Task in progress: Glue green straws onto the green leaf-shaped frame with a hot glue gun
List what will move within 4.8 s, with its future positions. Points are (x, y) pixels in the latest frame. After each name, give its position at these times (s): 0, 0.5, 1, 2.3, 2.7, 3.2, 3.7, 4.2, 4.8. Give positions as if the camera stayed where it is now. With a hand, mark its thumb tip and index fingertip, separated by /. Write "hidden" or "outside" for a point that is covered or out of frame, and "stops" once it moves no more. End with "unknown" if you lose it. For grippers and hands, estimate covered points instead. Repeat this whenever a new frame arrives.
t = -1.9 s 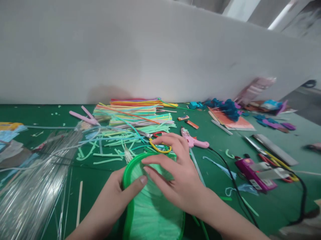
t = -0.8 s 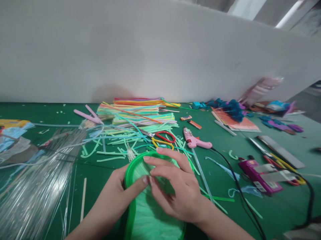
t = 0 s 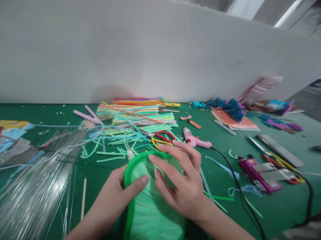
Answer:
left hand: (152, 175)/(152, 168) (143, 165)/(145, 161) (143, 165)/(142, 161) (144, 166)/(141, 164) (144, 163)/(142, 165) (142, 164)/(140, 160) (141, 163)/(138, 159) (142, 164)/(138, 160) (131, 153)/(125, 153)
right hand: (159, 167)/(152, 160) (150, 177)/(145, 166) (161, 157)/(156, 155) (152, 162)/(153, 166) (147, 169)/(153, 167) (149, 163)/(145, 163) (148, 161)/(144, 164) (147, 175)/(151, 170) (151, 175)/(147, 166)

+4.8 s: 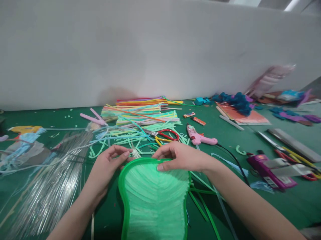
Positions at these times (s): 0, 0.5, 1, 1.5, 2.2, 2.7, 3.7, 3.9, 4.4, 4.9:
green leaf-shaped frame: (155, 201) (158, 202) (152, 203) (150, 201) (150, 202) (150, 201) (151, 178) (152, 176) (152, 176) (154, 173)
left hand: (135, 152)/(130, 153) (135, 172)/(131, 173) (134, 176)/(136, 177) (133, 183)/(133, 177) (133, 181)/(133, 178) unknown
right hand: (155, 173)/(151, 164) (161, 173)/(152, 159) (133, 178)/(132, 178) (130, 205)/(127, 184) (119, 221)/(128, 176) (133, 222)/(132, 201) (172, 166)/(176, 158) (174, 167)/(179, 158) (173, 167)/(179, 159) (177, 166)/(181, 160)

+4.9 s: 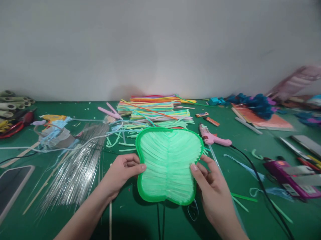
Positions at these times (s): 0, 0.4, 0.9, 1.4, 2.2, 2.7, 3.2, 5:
green leaf-shaped frame: (169, 165) (168, 169) (165, 175) (167, 175) (175, 157) (152, 133) (131, 128) (146, 143)
left hand: (152, 170)/(141, 170) (143, 154)/(142, 158) (138, 156)/(134, 166) (138, 155)/(136, 159) (152, 167)/(151, 165) (141, 155)/(135, 150) (132, 149)/(125, 136) (141, 175)/(146, 155)
right hand: (192, 160)/(194, 156) (190, 163)/(194, 158) (188, 168)/(191, 162) (190, 170)/(194, 164) (193, 138)/(191, 128) (163, 109)/(154, 103) (179, 98)/(173, 94) unknown

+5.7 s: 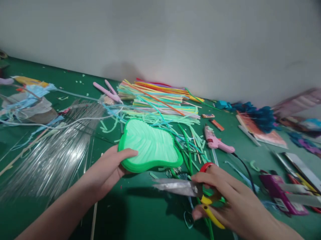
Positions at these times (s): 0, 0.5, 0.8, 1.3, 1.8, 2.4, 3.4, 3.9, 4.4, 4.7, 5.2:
green leaf-shaped frame: (149, 146) (157, 150) (154, 147) (153, 148) (152, 148) (153, 146) (154, 144) (148, 133) (147, 130) (147, 130) (143, 126)
scissors with red and yellow handles: (198, 191) (200, 211) (190, 200) (186, 196) (184, 191) (184, 191) (192, 192) (205, 194) (193, 186) (188, 183) (185, 187)
left hand: (139, 151)/(140, 142) (139, 155)/(140, 147) (135, 151)/(137, 139) (135, 151)/(138, 139) (133, 149)/(139, 137) (134, 151)/(140, 137) (132, 149)/(137, 135) (126, 143)/(129, 131) stops
right hand: (199, 194)/(192, 184) (221, 214)/(200, 190) (209, 201)/(189, 180) (209, 195)/(187, 176) (205, 189)/(184, 177) (202, 186)/(185, 176) (211, 191)/(189, 179) (197, 221)/(199, 177) (216, 193)/(189, 172) (213, 181)/(186, 169) (204, 191)/(185, 177)

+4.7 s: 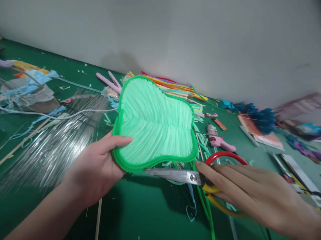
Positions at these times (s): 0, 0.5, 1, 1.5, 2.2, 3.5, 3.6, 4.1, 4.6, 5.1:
green leaf-shaped frame: (154, 125) (151, 120) (147, 115) (153, 122) (157, 125) (163, 134) (166, 137) (154, 133) (155, 130) (166, 139)
scissors with red and yellow handles: (198, 179) (195, 182) (183, 201) (194, 219) (194, 219) (194, 219) (194, 219) (174, 190) (215, 192) (194, 160)
right hand: (222, 178)/(196, 164) (215, 186)/(194, 172) (196, 199)/(181, 191) (157, 180)/(154, 177) (144, 161)/(144, 169) (159, 162)/(152, 146) (162, 154)/(150, 138) (195, 204)/(180, 181) (211, 195)/(196, 176) (199, 157)/(190, 143)

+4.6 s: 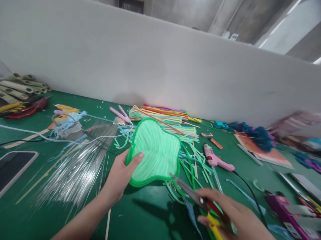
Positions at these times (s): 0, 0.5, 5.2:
green leaf-shaped frame: (153, 152) (161, 158) (148, 168)
scissors with red and yellow handles: (206, 205) (179, 172) (206, 190)
left hand: (145, 152)/(144, 150) (153, 164)/(153, 163) (139, 154)/(137, 146)
right hand: (208, 214)/(191, 192) (188, 173)/(179, 161) unknown

